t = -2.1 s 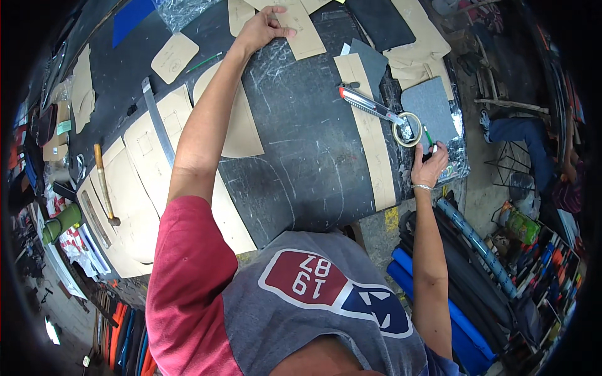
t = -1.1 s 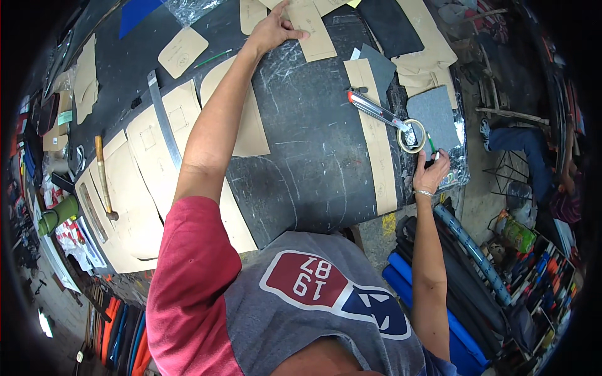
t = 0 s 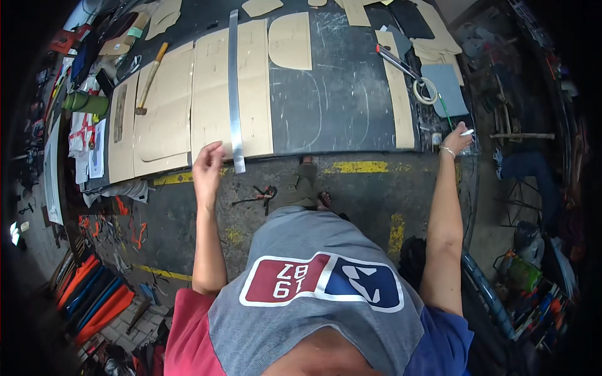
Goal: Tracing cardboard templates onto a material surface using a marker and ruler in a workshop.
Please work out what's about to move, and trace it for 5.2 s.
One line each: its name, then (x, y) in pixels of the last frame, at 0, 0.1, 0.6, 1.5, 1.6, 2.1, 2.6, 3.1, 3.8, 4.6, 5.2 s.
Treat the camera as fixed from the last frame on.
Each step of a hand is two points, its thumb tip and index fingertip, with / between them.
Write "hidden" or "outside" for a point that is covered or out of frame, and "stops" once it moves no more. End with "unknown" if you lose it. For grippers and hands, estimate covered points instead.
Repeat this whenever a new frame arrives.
white marker pen: (467, 133) (465, 159) (348, 257) (243, 154) (285, 152) (315, 243) (314, 232) (310, 232) (329, 131) (325, 55) (329, 59)
left hand: (227, 145)/(226, 141) (206, 165)/(207, 161) (185, 160)/(186, 157) (181, 150)/(216, 179) (166, 157)/(181, 187) (186, 159)/(197, 157) (197, 158)/(206, 155) (195, 157)/(203, 153) (290, 89)/(293, 69) (306, 79)/(308, 61) (304, 80)/(307, 61)
right hand: (462, 122)/(463, 130) (462, 146)/(457, 150) (341, 257)/(347, 260) (235, 152)/(242, 150) (272, 153)/(282, 157) (305, 243)/(313, 246) (312, 229)/(312, 235) (307, 233)/(305, 242) (327, 132)/(334, 126) (323, 55)/(330, 53) (323, 60)/(331, 55)

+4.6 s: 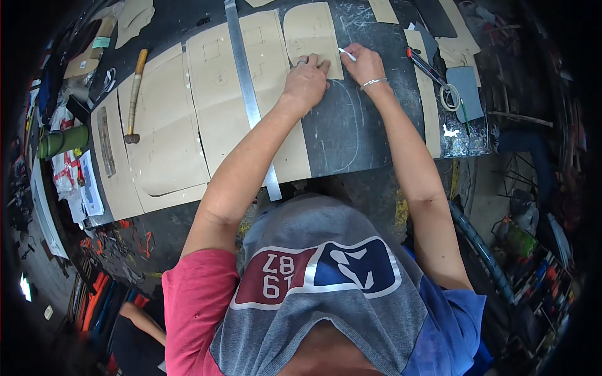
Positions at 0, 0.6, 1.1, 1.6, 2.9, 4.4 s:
white marker pen: (347, 54) (349, 56) (351, 55) (390, 47) (389, 57) (410, 13)
D-shaped cardboard template: (312, 38) (312, 38) (315, 35) (360, 34) stops
left hand: (330, 84)/(330, 61) (328, 85)/(329, 63) (335, 86)/(333, 62) (348, 80)/(340, 56) (350, 80)/(349, 60) (353, 82)/(352, 63)
right hand: (345, 54)/(351, 51) (342, 57)/(350, 51) (340, 56)/(348, 51) (383, 46)/(387, 41) (383, 55)/(385, 50) (384, 20)/(403, 12)

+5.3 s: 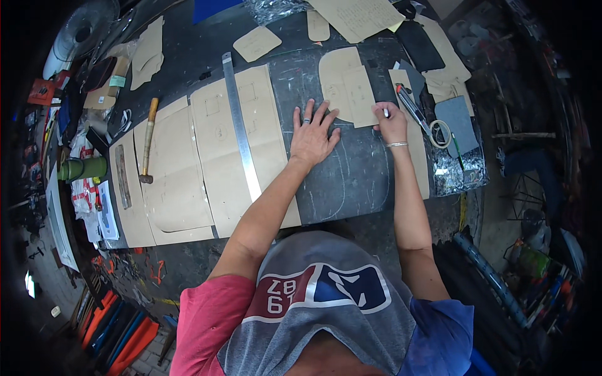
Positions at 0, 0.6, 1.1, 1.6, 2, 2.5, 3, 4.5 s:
white marker pen: (386, 112) (393, 141) (373, 64) (367, 62) (378, 53) (382, 29) (385, 9) (379, 107)
rounded square cardboard template: (257, 43) (257, 43) (257, 43) (257, 43) (257, 43) (257, 43) (257, 43) (278, 39)
large cardboard sheet with handwriting: (357, 15) (357, 15) (357, 15) (357, 15) (357, 15) (349, 4) outside (358, 3)
left hand: (341, 131)/(338, 111) (340, 131)/(337, 109) (340, 132)/(335, 111) (338, 131)/(333, 109) (342, 131)/(336, 110) (339, 134)/(333, 112) (340, 134)/(333, 112) (281, 48)/(256, 36)
right hand: (377, 107)/(378, 108) (387, 146)/(388, 140) (370, 64)/(367, 60) (363, 60)/(361, 56) (368, 53)/(374, 48) (365, 15)/(370, 16) (372, 3)/outside (361, 141)/(374, 107)

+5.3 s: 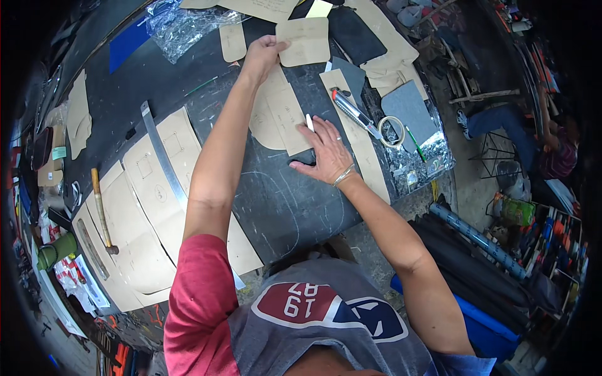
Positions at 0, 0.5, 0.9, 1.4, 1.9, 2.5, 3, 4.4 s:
rounded square cardboard template: (303, 41) (311, 46) (309, 44) (307, 46) (308, 47) (309, 46) (308, 46) (249, 48)
left hand: (291, 42)/(291, 41) (301, 51)/(287, 52) (300, 51)/(288, 54) (298, 48)/(285, 42) (301, 52)/(287, 49) (296, 48)/(293, 51) (295, 49)/(291, 45) (228, 65)/(220, 54)

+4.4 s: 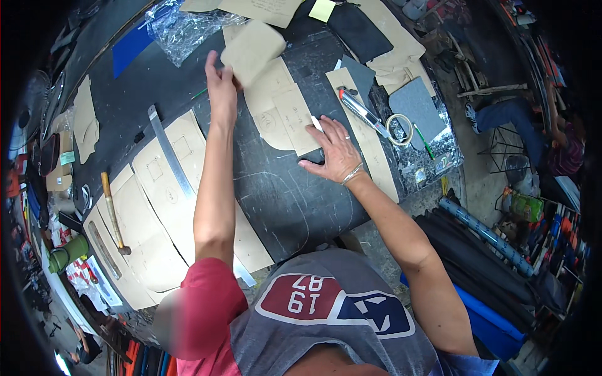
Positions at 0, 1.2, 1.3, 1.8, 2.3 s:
rounded square cardboard template: (252, 51) (304, 49) (310, 45) (315, 48) (316, 49)
left hand: (233, 66)/(224, 55) (287, 57)/(286, 50) (294, 52)/(292, 44) (299, 54)/(298, 46) (299, 55)/(298, 49)

